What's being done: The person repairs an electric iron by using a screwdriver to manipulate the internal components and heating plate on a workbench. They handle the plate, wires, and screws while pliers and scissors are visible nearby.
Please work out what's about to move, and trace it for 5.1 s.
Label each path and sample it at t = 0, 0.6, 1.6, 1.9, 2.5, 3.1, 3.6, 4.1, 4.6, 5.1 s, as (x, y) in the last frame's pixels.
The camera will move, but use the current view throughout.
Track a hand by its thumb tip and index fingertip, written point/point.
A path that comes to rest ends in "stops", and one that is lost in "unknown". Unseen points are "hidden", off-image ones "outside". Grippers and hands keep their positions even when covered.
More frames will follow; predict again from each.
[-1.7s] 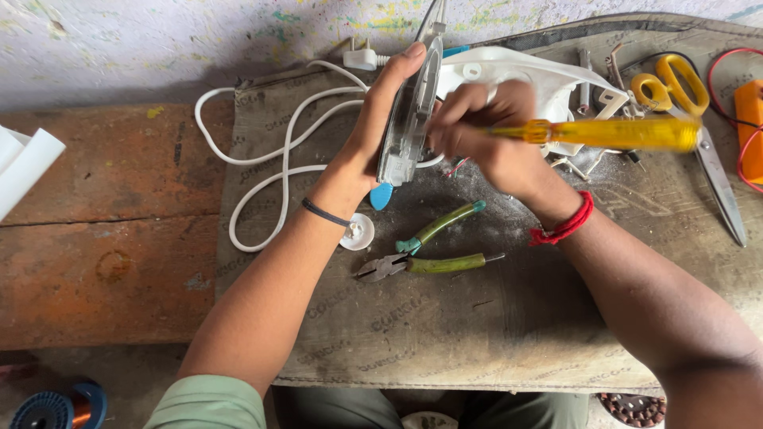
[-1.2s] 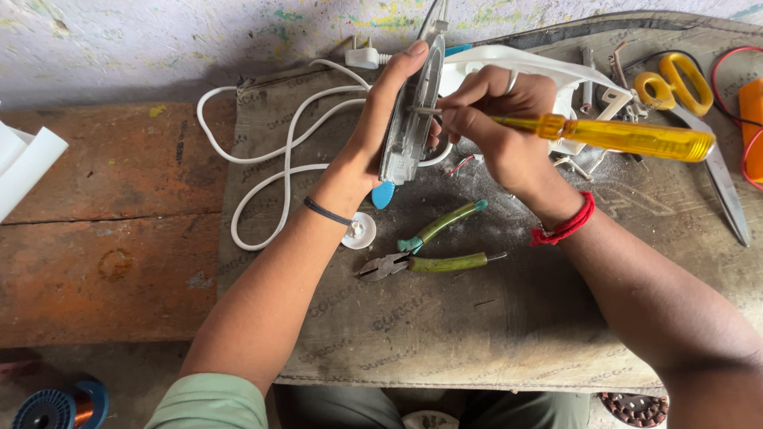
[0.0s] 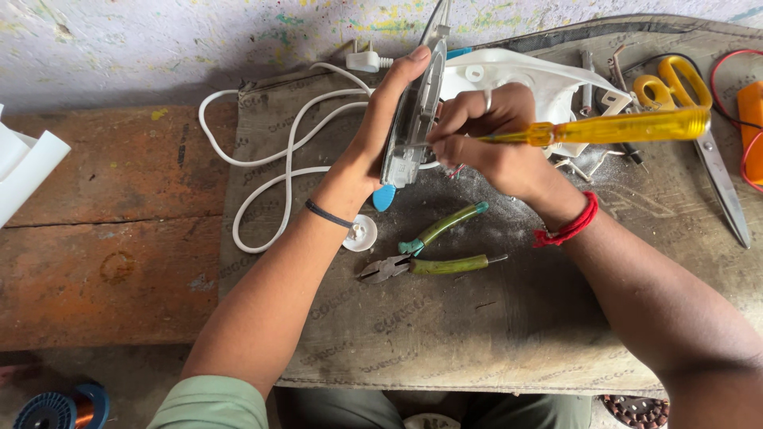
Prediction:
yellow-handled screwdriver: (560, 132) (565, 130) (559, 145) (551, 154) (554, 150) (553, 139) (561, 131) (538, 168) (555, 153) (553, 150)
right hand: (438, 141)/(440, 148) (442, 142)/(445, 146) (445, 108)/(447, 116) (441, 117)/(441, 116) (442, 114)/(443, 115) (444, 110)/(444, 111) (448, 107)/(448, 108) (423, 173)/(430, 177) (432, 146)/(434, 157) (434, 144)/(432, 148)

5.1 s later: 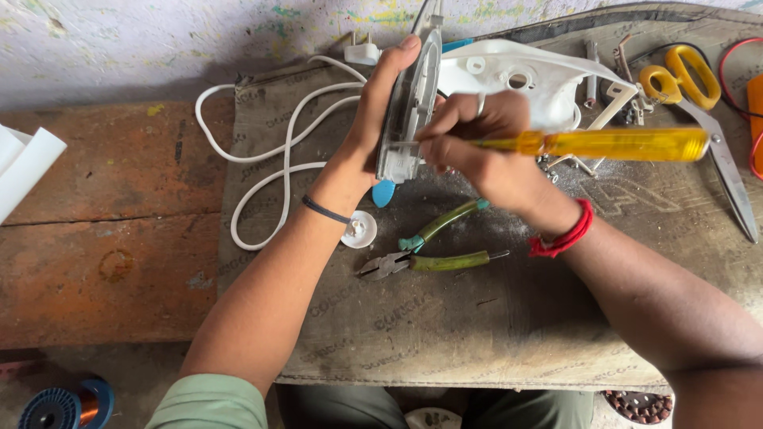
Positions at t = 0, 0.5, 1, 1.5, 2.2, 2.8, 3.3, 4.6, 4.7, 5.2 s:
metal iron soleplate: (410, 100) (412, 103) (411, 103) (416, 103) (413, 103) (414, 105) (419, 101) (418, 110) (445, 107) (439, 90)
yellow-handled screwdriver: (553, 144) (557, 139) (556, 164) (573, 142) (559, 144) (563, 145) (575, 159) (592, 154) (587, 152) (586, 148)
left hand: (406, 45)/(440, 88) (411, 50)/(438, 80) (412, 49)/(438, 91) (415, 57)/(439, 87) (418, 46)/(439, 87) (418, 49)/(438, 88) (418, 62)/(434, 91) (454, 163)/(436, 49) (459, 153)/(442, 54) (460, 146)/(434, 45)
right hand: (432, 140)/(430, 145) (430, 140)/(432, 151) (434, 152)/(432, 154) (443, 120)/(447, 134) (433, 150)/(433, 153) (432, 148)/(434, 153) (454, 111)/(461, 132) (585, 36)/(562, 45) (581, 37)/(560, 44) (578, 39)/(557, 43)

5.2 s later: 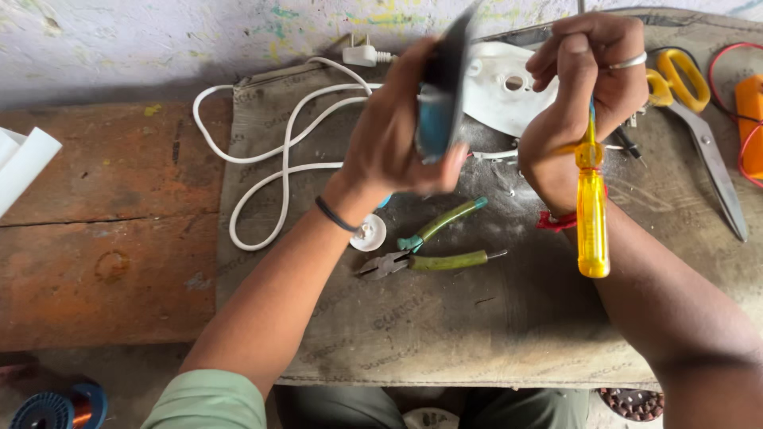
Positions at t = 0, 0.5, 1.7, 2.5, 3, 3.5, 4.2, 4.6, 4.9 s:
metal iron soleplate: (444, 91) (395, 94) (369, 95) (359, 90) (364, 91) (369, 93) (365, 94) (369, 100) (370, 100)
yellow-handled screwdriver: (589, 148) (581, 149) (518, 210) (544, 171) (543, 145) (546, 148) (579, 154) (571, 151) (574, 135)
left hand: (464, 146)/(439, 46) (323, 39)/(437, 43) (334, 42)/(418, 37) (312, 29)/(421, 29) (323, 14)/(411, 17) (330, 16)/(417, 23) (327, 31)/(434, 40) (332, 40)/(429, 44) (334, 40)/(434, 47)
right hand: (582, 41)/(561, 45) (572, 36)/(549, 45) (448, 131)/(427, 115) (458, 125)/(436, 122) (443, 130)/(439, 120) (441, 156)/(436, 157) (472, 126)/(471, 130) (457, 116)/(455, 121) (465, 110)/(459, 119)

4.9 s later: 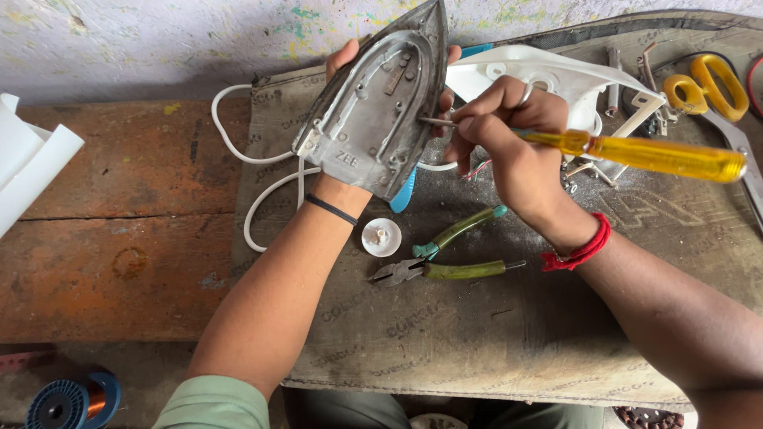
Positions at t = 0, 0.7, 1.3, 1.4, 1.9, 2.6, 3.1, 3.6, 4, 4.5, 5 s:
metal iron soleplate: (378, 105) (379, 106) (375, 105) (374, 105) (379, 107) (387, 114) (387, 115) stops
yellow-handled screwdriver: (584, 144) (571, 146) (570, 148) (574, 147) (592, 151) (603, 144) (605, 138) (606, 119) (604, 134) (605, 117) (605, 128)
left hand: (343, 44)/(443, 53) (344, 40)/(452, 58) (339, 40)/(445, 61) (339, 37)/(443, 57) (344, 35)/(447, 50) (355, 37)/(453, 74) (358, 35)/(456, 73) (363, 38)/(456, 68) (365, 42)/(450, 69) (371, 44)/(453, 77) (361, 41)/(455, 71)
right hand: (473, 116)/(466, 125) (463, 132)/(458, 142) (455, 147)/(455, 157) (468, 130)/(465, 147) (483, 116)/(484, 125) (488, 109)/(489, 118) (489, 111)/(482, 122) (476, 113)/(475, 128) (480, 113)/(476, 126) (485, 107)/(478, 120) (483, 107)/(480, 123)

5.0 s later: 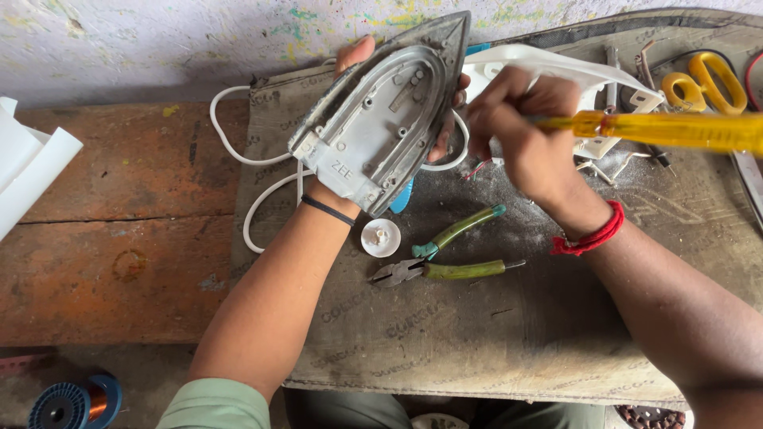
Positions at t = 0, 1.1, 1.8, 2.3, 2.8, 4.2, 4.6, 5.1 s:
metal iron soleplate: (384, 118) (391, 121) (398, 123) (398, 123) (396, 121) (401, 121) (400, 122) (406, 122)
yellow-handled screwdriver: (608, 125) (607, 152) (613, 140) (555, 163) (543, 182) (587, 141) (599, 151) (576, 147)
left hand: (359, 38)/(455, 68) (370, 44)/(458, 88) (387, 46)/(460, 86) (392, 46)/(460, 81) (391, 41)/(460, 73) (391, 47)/(476, 85) (392, 49)/(479, 80) (397, 55)/(475, 80)
right hand: (484, 104)/(481, 121) (502, 79)/(495, 92) (503, 81)/(498, 88) (489, 82)/(488, 89) (481, 109)/(475, 112) (513, 62)/(514, 60) (503, 68)/(499, 77) (509, 65)/(508, 65)

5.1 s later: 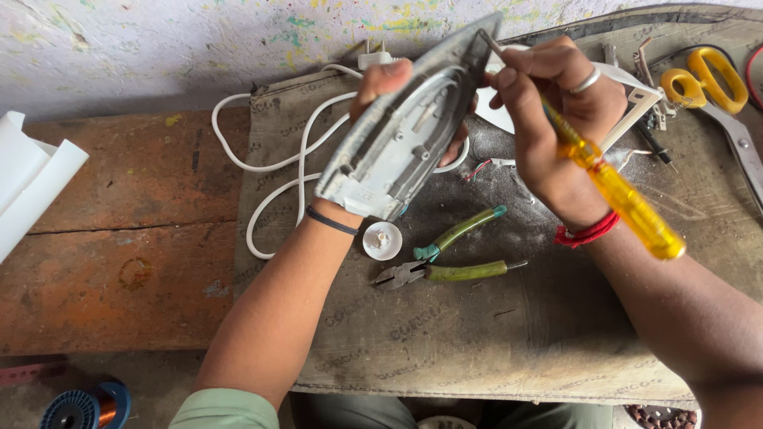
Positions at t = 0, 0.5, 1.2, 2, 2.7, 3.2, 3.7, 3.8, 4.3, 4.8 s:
metal iron soleplate: (408, 126) (414, 123) (419, 131) stops
yellow-handled screwdriver: (579, 148) (554, 179) (574, 174) (588, 195) (586, 188) (625, 154) (558, 221) (570, 207) (632, 147) (586, 200)
left hand: (397, 60)/(476, 83) (414, 60)/(466, 89) (422, 73)/(472, 104) (432, 98)/(483, 78) (429, 88)/(482, 92) (429, 100)/(486, 77) (427, 93)/(489, 77) (429, 90)/(482, 91) (430, 95)/(488, 74) (424, 93)/(487, 85)
right hand: (510, 68)/(508, 67) (482, 95)/(485, 94) (500, 99)/(489, 111) (511, 111)/(496, 125) (523, 90)/(517, 102) (556, 63)/(551, 71) (486, 131)/(477, 142) (499, 124)/(502, 137) (556, 56)/(550, 65) (508, 111)/(497, 121)

